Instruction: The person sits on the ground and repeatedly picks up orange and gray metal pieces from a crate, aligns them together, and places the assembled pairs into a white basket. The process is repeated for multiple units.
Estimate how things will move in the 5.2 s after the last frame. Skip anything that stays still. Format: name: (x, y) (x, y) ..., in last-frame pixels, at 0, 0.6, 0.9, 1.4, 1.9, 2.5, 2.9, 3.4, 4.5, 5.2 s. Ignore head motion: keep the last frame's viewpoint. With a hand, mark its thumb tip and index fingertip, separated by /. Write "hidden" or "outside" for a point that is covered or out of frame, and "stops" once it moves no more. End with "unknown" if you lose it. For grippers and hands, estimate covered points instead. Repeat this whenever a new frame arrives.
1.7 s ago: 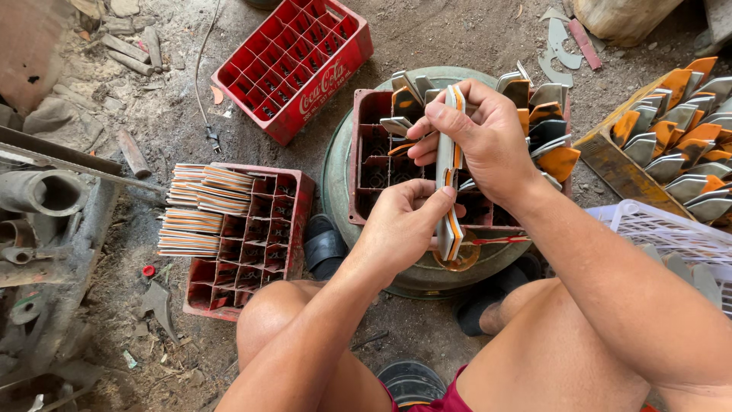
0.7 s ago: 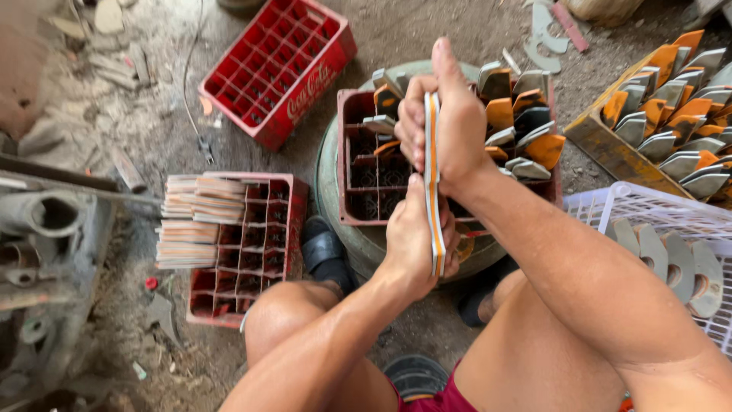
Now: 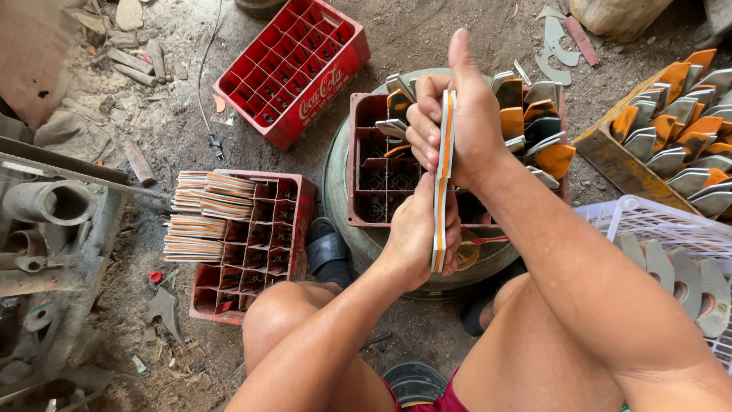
gray and orange layered curved plate stack: (443, 180) (429, 171) (408, 149) (416, 161) (431, 166) (462, 150) outside (641, 274) (650, 277) (659, 264)
left hand: (427, 169)/(445, 217) (408, 171)/(430, 210) (376, 156)/(418, 190) (367, 156)/(423, 191) (401, 156)/(428, 192) (445, 137)/(492, 188) (450, 237)/(443, 249) (315, 230)/(304, 234) (339, 243)/(323, 239) (412, 239)/(393, 225)
right hand: (470, 35)/(447, 115) (469, 27)/(436, 111) (466, 27)/(402, 90) (481, 26)/(428, 99) (484, 26)/(445, 113) (478, 176)/(483, 117) outside (634, 285)/(657, 281) (623, 281)/(646, 273) (661, 218)/(681, 209)

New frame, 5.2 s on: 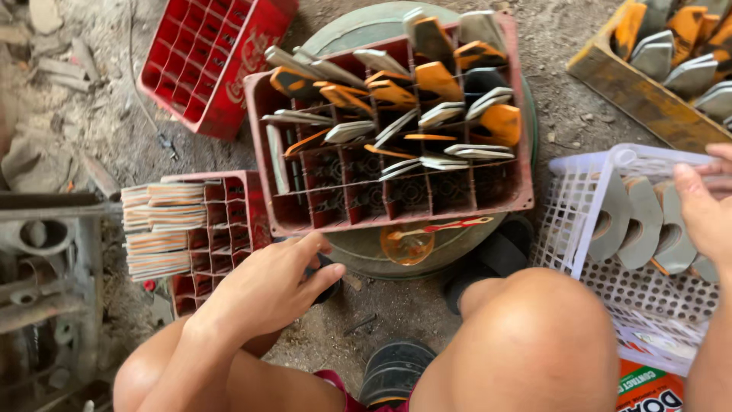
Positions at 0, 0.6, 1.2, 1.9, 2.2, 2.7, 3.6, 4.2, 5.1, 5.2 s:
light gray curved plate: hidden (347, 187) (347, 187) (347, 187) (357, 171) (253, 172) (197, 187) (198, 187) (223, 195) (237, 211)
orange curved plate with dark patches: hidden (346, 164) (346, 164) (346, 164) hidden hidden (372, 142) (396, 145) (327, 159) (311, 170)
gray curved plate: hidden hidden hidden hidden hidden hidden hidden (367, 118) (295, 195) (295, 195)
left hand: (339, 270)/(322, 250) (304, 298)/(290, 274) (316, 295)/(299, 275) (322, 256)/(302, 248) (319, 264)/(299, 258) (312, 248)/(286, 236) (251, 226)/(222, 204) (250, 233)/(224, 207) (269, 248)/(254, 212) (281, 258)/(259, 221)
right hand: (675, 169)/(704, 152) (400, 160)/(387, 147) (415, 156)/(391, 151) (364, 160)/(341, 133) (381, 188)/(376, 157) (274, 144)/(282, 141) (369, 144)/(396, 143) (393, 120)/(397, 109) (348, 68)/(339, 55) (324, 92)/(317, 78)

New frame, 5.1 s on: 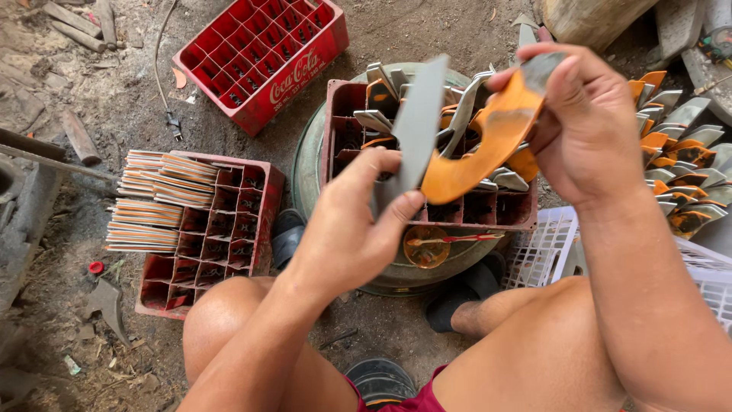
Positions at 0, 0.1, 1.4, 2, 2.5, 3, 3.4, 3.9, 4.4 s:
light gray curved plate: (416, 137) (440, 150) (444, 155) (455, 161) (448, 177) (442, 174) (448, 189) (443, 190) (441, 191)
orange curved plate with dark patches: (499, 135) (489, 139) (465, 151) (460, 165) (447, 178) (439, 174) (445, 189) (440, 190) (439, 190)
left hand: (415, 197)/(403, 165) (431, 205)/(422, 170) (433, 216)/(429, 181) (444, 226)/(436, 184) (437, 224)/(452, 197) (428, 200)/(439, 194) (436, 212)/(447, 210) (434, 216)/(441, 204) (435, 214)/(445, 213)
right hand: (573, 71)/(527, 66) (553, 81)/(506, 76) (484, 105)/(466, 82) (473, 116)/(452, 93) (489, 105)/(461, 97) (448, 199)/(470, 61) (444, 192)/(453, 79) (439, 176)/(418, 102) (439, 203)/(440, 74)

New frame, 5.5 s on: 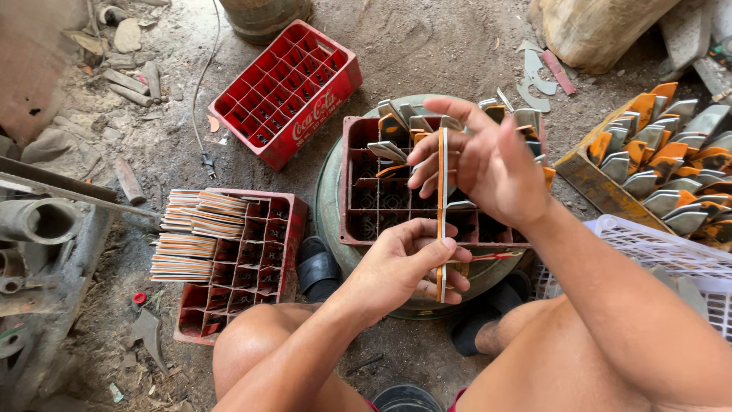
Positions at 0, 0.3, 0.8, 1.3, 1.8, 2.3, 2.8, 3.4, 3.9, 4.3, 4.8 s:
light gray curved plate: (441, 214) (453, 219) (456, 199) (389, 187) (335, 182) (338, 187) (345, 188) (328, 177) (341, 183) (348, 188) (355, 192)
orange curved plate with dark patches: (444, 214) (457, 220) (459, 199) (392, 187) (337, 182) (341, 187) (347, 187) (330, 177) (344, 182) (351, 187) (357, 192)
gray curved plate: (456, 172) (456, 172) (456, 172) (456, 172) (469, 145) (464, 143) (455, 157) (445, 167) (445, 167) hidden hidden
mottled gray hooked plate: (490, 200) (490, 200) (490, 200) (490, 200) (490, 200) (490, 200) (490, 200) (452, 187) (402, 203) (438, 163) (445, 174)
left hand: (450, 240)/(457, 238) (414, 200)/(458, 238) (435, 186)/(460, 232) (390, 177)/(395, 193) (348, 198)/(342, 181) (352, 202)/(347, 183) (360, 204)/(353, 184) (340, 183)/(357, 158) (354, 191)/(348, 176) (354, 199)/(357, 184) (364, 205)/(371, 186)
right hand: (490, 121)/(438, 108) (482, 85)/(462, 150) (468, 78)/(462, 134) (456, 144)/(450, 146) (476, 138)/(491, 99) (473, 146)/(472, 131) (462, 163)/(453, 136) (461, 193)/(461, 186) (404, 205)/(412, 194) (459, 129)/(421, 125) (466, 139)/(426, 142)

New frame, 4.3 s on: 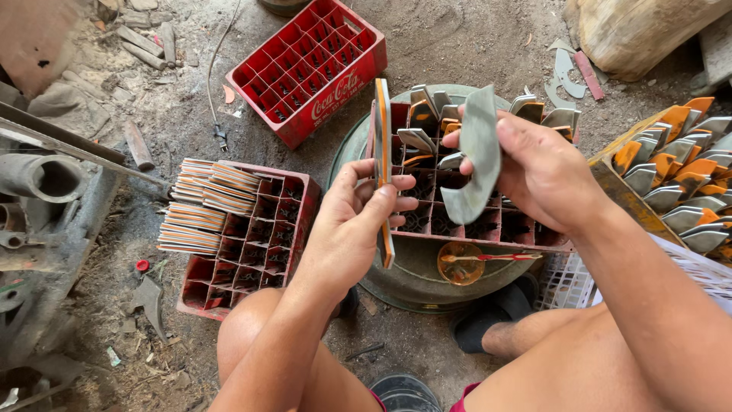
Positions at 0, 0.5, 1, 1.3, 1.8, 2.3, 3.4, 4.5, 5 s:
light gray curved plate: (382, 172) (388, 177) (415, 171) (434, 169) (468, 185) (472, 204) (460, 215) (476, 223) (471, 225)
orange curved plate with dark patches: (385, 172) (391, 177) (415, 171) (434, 169) (468, 185) (472, 204) (460, 215) (476, 223) (471, 225)
mottled gray hooked plate: (480, 154) (491, 166) (516, 184) (465, 193) (424, 174) (450, 191) (451, 213) (470, 223) (467, 225)
left hand: (389, 184)/(390, 169) (398, 191)/(405, 173) (438, 202)/(416, 164) (480, 232)/(460, 200) (430, 194)/(430, 194) (449, 207)/(457, 178) (455, 225)/(462, 234) (484, 246)/(498, 237) (478, 254)/(489, 235)
right hand: (508, 121)/(463, 115) (519, 132)/(472, 132) (512, 137)/(507, 121) (500, 187)/(475, 145) (499, 161)/(469, 126) (476, 171)/(452, 143) (468, 175)/(444, 146) (472, 213)/(479, 128) (466, 218)/(472, 135)

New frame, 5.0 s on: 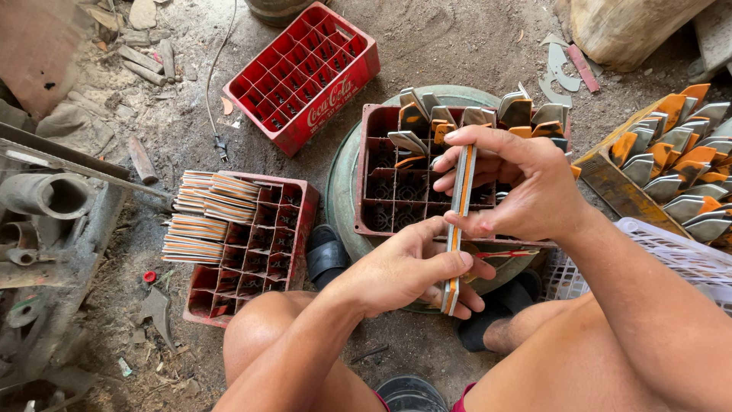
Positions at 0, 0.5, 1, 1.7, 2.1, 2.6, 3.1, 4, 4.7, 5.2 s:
light gray curved plate: (459, 227) (461, 221) (478, 220) (485, 204) (478, 198) (473, 216) (444, 237) (442, 195) (462, 191) (495, 186)
orange curved plate with dark patches: (459, 227) (461, 221) (478, 220) (485, 204) (478, 198) (473, 216) (444, 237) (442, 195) (462, 191) (500, 188)
mottled gray hooked plate: (454, 227) (456, 221) (473, 220) (480, 204) (473, 198) (469, 216) (439, 237) (442, 195) (462, 191) (491, 185)
left hand: (466, 255)/(480, 235) (445, 202)/(465, 245) (456, 195)/(477, 242) (451, 184)/(487, 224) (446, 183)/(468, 235) (441, 204)/(453, 258) (433, 214)/(436, 266) (396, 186)/(459, 224) (383, 171)/(464, 218) (405, 159)/(494, 202)
right hand: (454, 220)/(454, 137) (469, 191)/(456, 133) (512, 80)/(487, 154) (527, 65)/(502, 150) (568, 57)/(503, 145) (515, 55)/(495, 154) (508, 173)/(451, 194) (501, 88)/(450, 133) (540, 84)/(489, 122) (491, 221)/(467, 158)

